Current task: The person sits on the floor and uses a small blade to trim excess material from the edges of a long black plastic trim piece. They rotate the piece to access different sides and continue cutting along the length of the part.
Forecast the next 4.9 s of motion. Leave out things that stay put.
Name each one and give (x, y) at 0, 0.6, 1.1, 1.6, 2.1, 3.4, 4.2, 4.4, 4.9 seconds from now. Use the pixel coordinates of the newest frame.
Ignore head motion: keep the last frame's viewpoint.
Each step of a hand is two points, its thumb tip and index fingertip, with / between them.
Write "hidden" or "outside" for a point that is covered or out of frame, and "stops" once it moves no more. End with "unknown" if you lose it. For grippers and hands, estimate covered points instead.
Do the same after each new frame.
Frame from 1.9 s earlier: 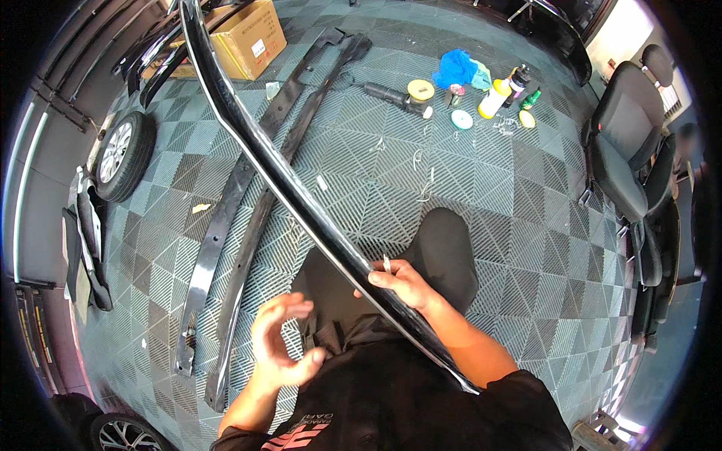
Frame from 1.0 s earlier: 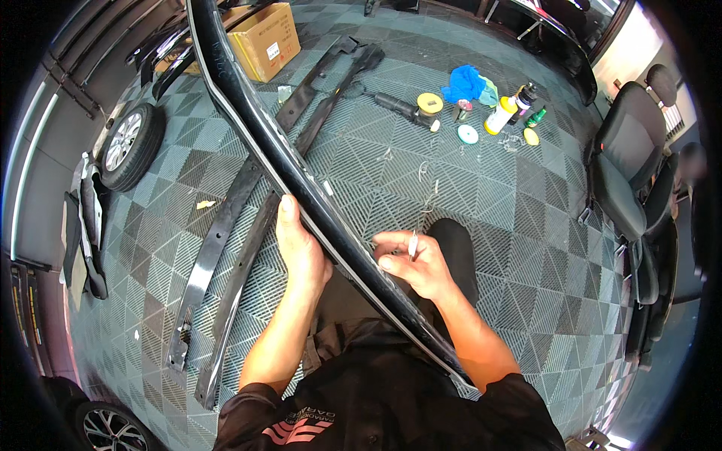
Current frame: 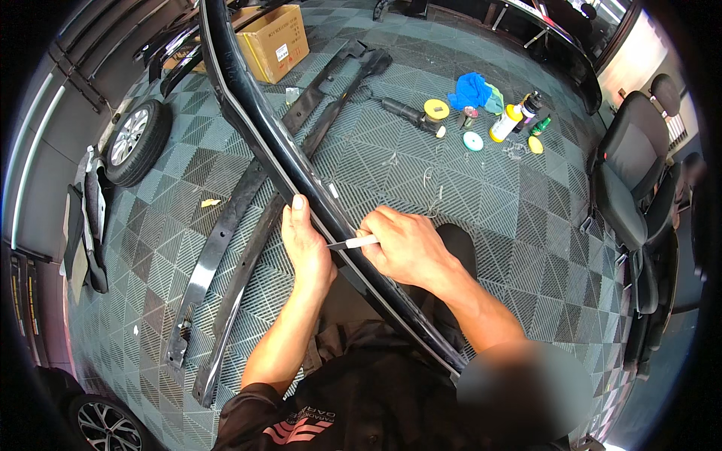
long glossy black plastic trim piece: (318, 216) (316, 220) (327, 215) (334, 205) (335, 200) (334, 209) (331, 212) (332, 213) (337, 214)
small white utility knife: (357, 242) (410, 233) (397, 254) (395, 247) (390, 242) (382, 240) stops
left hand: (292, 196)/(315, 199) (277, 201)/(320, 211) (296, 189)/(323, 188) (350, 234)/(356, 218) (341, 232)/(349, 213) (351, 236)/(358, 224) (338, 219)/(343, 207) (345, 230)/(351, 211) (320, 172)/(320, 168)
right hand: (368, 239)/(373, 230) (384, 237)/(383, 249) (381, 272)/(356, 249) (375, 264)/(356, 249) (364, 261)/(351, 246) stops

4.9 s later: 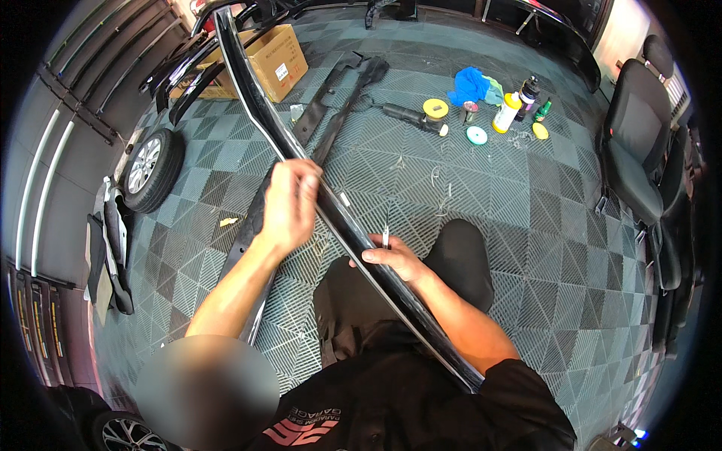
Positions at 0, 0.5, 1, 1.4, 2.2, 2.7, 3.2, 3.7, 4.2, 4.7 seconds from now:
long glossy black plastic trim piece: (338, 216) (345, 225) (353, 227) (347, 223) (364, 236) (387, 238) (405, 256) (426, 271) (420, 277) (406, 279)
small white utility knife: (386, 237) (385, 236) (386, 235) (381, 236) (395, 246) (414, 240) (425, 244) (474, 243) (513, 237) (579, 274)
left hand: (316, 178)/(317, 174) (357, 247)/(361, 234) (366, 243)/(364, 235) (363, 245)/(359, 229) (437, 187)/(455, 166) (381, 187)/(363, 160) (388, 221)/(370, 211) (411, 228)/(396, 221) (407, 235)/(387, 231) (389, 241)/(364, 224)
right hand: (365, 256)/(354, 249) (381, 249)/(356, 244) (385, 241)/(360, 237) (375, 245)/(357, 244) (374, 258)/(367, 250) (392, 248)/(385, 249) (406, 244)/(401, 249) (453, 235)/(456, 229) (489, 222)/(487, 218) (566, 295)/(561, 251)

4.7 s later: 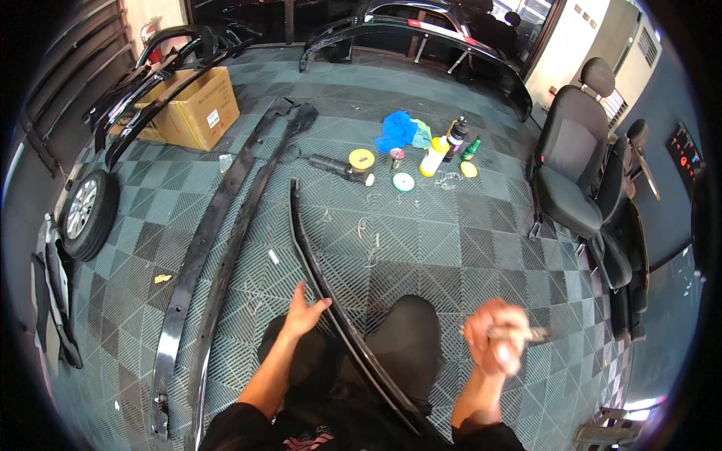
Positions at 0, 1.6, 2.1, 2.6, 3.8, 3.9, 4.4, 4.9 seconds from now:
long glossy black plastic trim piece: (347, 333) (351, 334) (351, 334) (351, 334) (323, 328) (322, 327) (315, 327) (278, 328)
small white utility knife: (513, 334) hidden hidden hidden (334, 272) (333, 273) (329, 285) (329, 303)

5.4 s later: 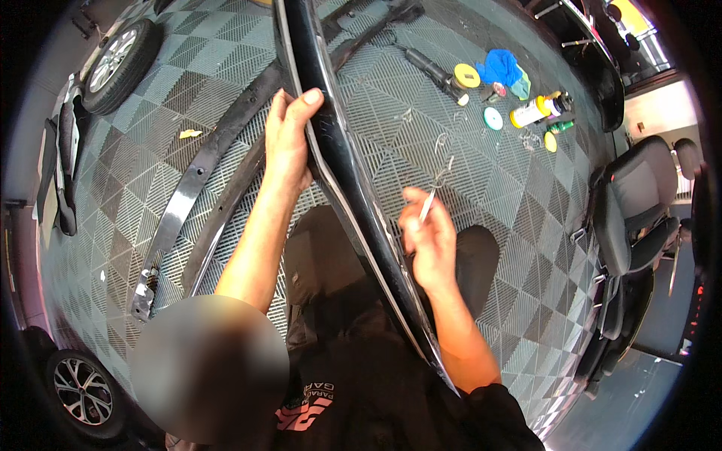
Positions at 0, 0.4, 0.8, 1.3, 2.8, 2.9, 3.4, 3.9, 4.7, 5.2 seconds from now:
small white utility knife: (428, 205) (421, 249) (390, 255) (366, 253) (365, 256) (364, 256) (364, 259) (367, 266) (368, 275) (371, 280)
left hand: (313, 94)/(313, 92) (303, 89)/(316, 97) (296, 93)/(302, 99) (286, 96)/(304, 102) (273, 100)/(296, 100) (270, 100)/(295, 100) (267, 104)/(295, 101) (266, 106)/(292, 102) (261, 112)/(288, 107) (257, 112)/(286, 107)
right hand: (404, 221)/(409, 195) (420, 267)/(428, 235) (389, 283)/(399, 244) (377, 282)/(379, 244) (377, 289)/(377, 250) (377, 290)/(378, 251) (376, 292)/(377, 253) (372, 299)/(378, 258) (373, 307)/(379, 267) (377, 309)/(382, 273)

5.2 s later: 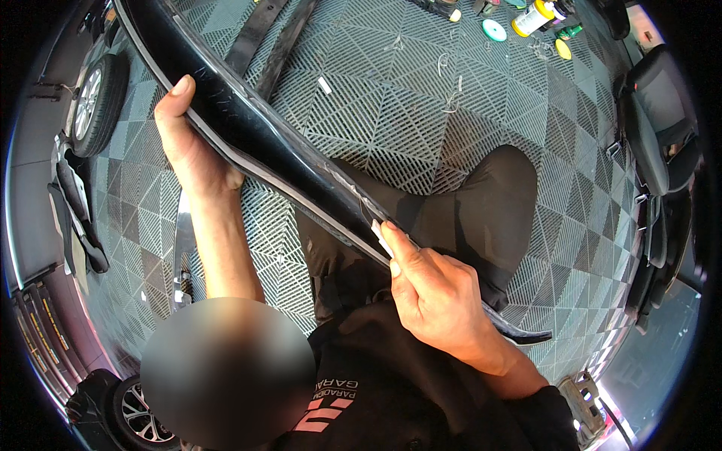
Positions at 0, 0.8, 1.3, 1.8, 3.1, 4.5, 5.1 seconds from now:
small white utility knife: (380, 236) (392, 243) (401, 252) (400, 264) (362, 229) (377, 246) (373, 242)
left hand: (178, 85)/(214, 66) (184, 85)/(216, 69) (181, 87)/(212, 69) (178, 92)/(211, 73) (163, 90)/(199, 70) (165, 95)/(199, 73) (159, 90)/(194, 72)
right hand: (395, 270)/(390, 225) (405, 275)/(400, 232) (412, 282)/(408, 241) (415, 287)/(407, 244) (386, 267)/(374, 216) (395, 282)/(388, 234) (393, 280)/(385, 232)

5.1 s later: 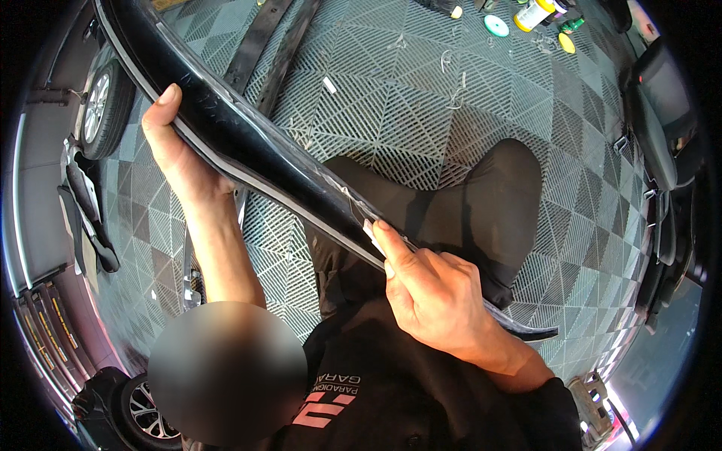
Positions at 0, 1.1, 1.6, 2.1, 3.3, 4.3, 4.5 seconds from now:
small white utility knife: (372, 235) (382, 245) (387, 249) (399, 256) (391, 173) (497, 163) (525, 161)
left hand: (164, 92)/(196, 74) (164, 100)/(197, 80) (165, 101)/(194, 80) (166, 102)/(194, 77) (167, 94)/(197, 78) (168, 95)/(205, 87) (169, 94)/(204, 86)
right hand: (392, 273)/(383, 223) (402, 278)/(393, 234) (403, 281)/(396, 238) (413, 285)/(409, 243) (357, 227)/(380, 218) (476, 183)/(460, 193) (485, 180)/(473, 188)

